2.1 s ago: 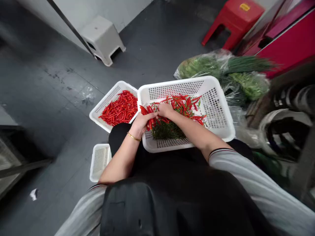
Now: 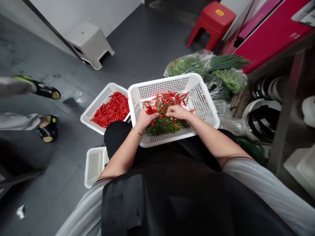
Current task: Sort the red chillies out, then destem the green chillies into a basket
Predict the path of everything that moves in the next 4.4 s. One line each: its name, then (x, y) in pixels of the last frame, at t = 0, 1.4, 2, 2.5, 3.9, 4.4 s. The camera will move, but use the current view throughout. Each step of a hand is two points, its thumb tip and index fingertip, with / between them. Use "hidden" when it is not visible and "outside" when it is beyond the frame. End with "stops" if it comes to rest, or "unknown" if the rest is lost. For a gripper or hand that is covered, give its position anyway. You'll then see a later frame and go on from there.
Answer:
bunch of red chillies: (151, 114) (146, 113) (148, 114) (155, 117) (127, 106) hidden
left hand: (160, 115)/(157, 112) (154, 109)/(149, 110) (157, 112)/(154, 113) (164, 118)/(162, 114) (132, 112)/(130, 108) (147, 106)/(145, 108)
right hand: (163, 116)/(166, 116) (161, 116)/(159, 116) (159, 112)/(158, 111) (182, 126)/(182, 125) (170, 121)/(177, 122) (153, 113)/(155, 112)

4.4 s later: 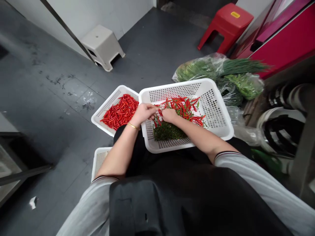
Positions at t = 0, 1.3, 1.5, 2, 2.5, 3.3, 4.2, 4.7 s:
bunch of red chillies: hidden (158, 116) (155, 115) (162, 113) (154, 115) (156, 115) (156, 112) (150, 108)
left hand: (157, 110)/(155, 113) (162, 105)/(159, 110) (157, 106)/(156, 107) (171, 113)/(166, 115) (154, 108)/(158, 108) (163, 108)/(158, 114) (163, 108)/(159, 111) (155, 102)/(151, 106)
right hand: (162, 116)/(163, 115) (169, 117)/(168, 120) (167, 119)/(165, 117) (168, 108)/(168, 108) (161, 119)/(163, 118) (164, 124)/(166, 127) (165, 117)/(166, 123) (159, 107)/(162, 105)

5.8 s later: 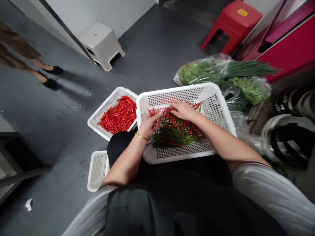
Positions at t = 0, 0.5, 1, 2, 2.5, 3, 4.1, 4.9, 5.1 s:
bunch of red chillies: (154, 117) (160, 119) (159, 123) (162, 125) (170, 129) (155, 122) (154, 116) (153, 115) (146, 114)
left hand: (163, 111)/(158, 116) (169, 113)/(163, 118) (167, 119)/(162, 121) (172, 124)/(165, 123) (181, 133)/(175, 129) (164, 119)/(161, 119) (163, 112)/(158, 116) (162, 112)/(158, 109) (151, 108)/(149, 109)
right hand: (170, 111)/(170, 109) (169, 126)/(172, 129) (174, 124)/(173, 123) (186, 120)/(189, 120) (176, 121)/(180, 122) (170, 143)/(173, 142) (168, 114)/(171, 117) (163, 111)/(162, 112) (158, 106)/(159, 110)

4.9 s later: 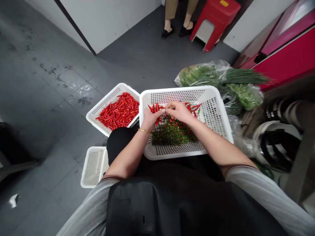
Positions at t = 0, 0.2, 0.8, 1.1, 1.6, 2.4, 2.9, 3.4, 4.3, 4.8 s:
bunch of red chillies: (157, 113) (150, 111) (161, 116) (153, 117) (147, 112) (170, 130) (159, 115) (162, 117) (164, 122) (169, 125)
left hand: (166, 110)/(161, 108) (156, 105)/(153, 107) (169, 116)/(166, 113) (163, 118)/(159, 114) (157, 110)/(154, 107) (176, 135)/(173, 132) (167, 116)/(164, 114) (171, 118)/(166, 117) (171, 123)/(170, 123) (180, 126)/(175, 123)
right hand: (166, 109)/(165, 111) (161, 105)/(161, 109) (166, 108)/(168, 110) (163, 111)/(163, 115) (154, 115)/(156, 115) (193, 125)/(197, 126) (169, 140)/(165, 127) (180, 115)/(181, 115) (182, 122)/(185, 123) (171, 132)/(172, 131)

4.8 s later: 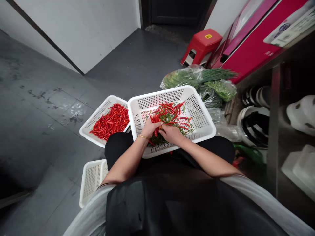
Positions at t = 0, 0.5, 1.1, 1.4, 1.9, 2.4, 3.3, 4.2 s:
bunch of red chillies: (156, 124) (153, 124) (139, 128) (138, 129) (148, 128) (153, 130) hidden hidden
left hand: (165, 123)/(161, 122) (163, 126)/(160, 123) (148, 127)/(146, 122) (146, 127)/(144, 124) (154, 125)/(151, 124) (161, 130)/(157, 126) (123, 118)/(120, 110) (161, 123)/(161, 122)
right hand: (161, 131)/(162, 130) (162, 120)/(165, 124) (152, 139)/(155, 138) (148, 134)/(150, 135) (156, 127)/(153, 124) (157, 131)/(161, 138) (164, 123)/(167, 125) (171, 125)/(173, 127)

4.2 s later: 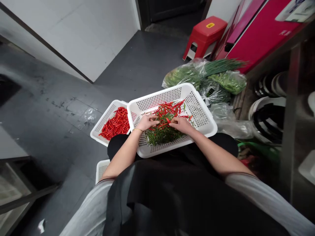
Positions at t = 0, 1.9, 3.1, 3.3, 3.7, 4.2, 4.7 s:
right hand: (169, 125)/(172, 127) (167, 127)/(167, 127) (162, 121)/(166, 125) (165, 115)/(170, 127) (171, 120)/(172, 119) (165, 114)/(167, 117) (180, 124)/(180, 123)

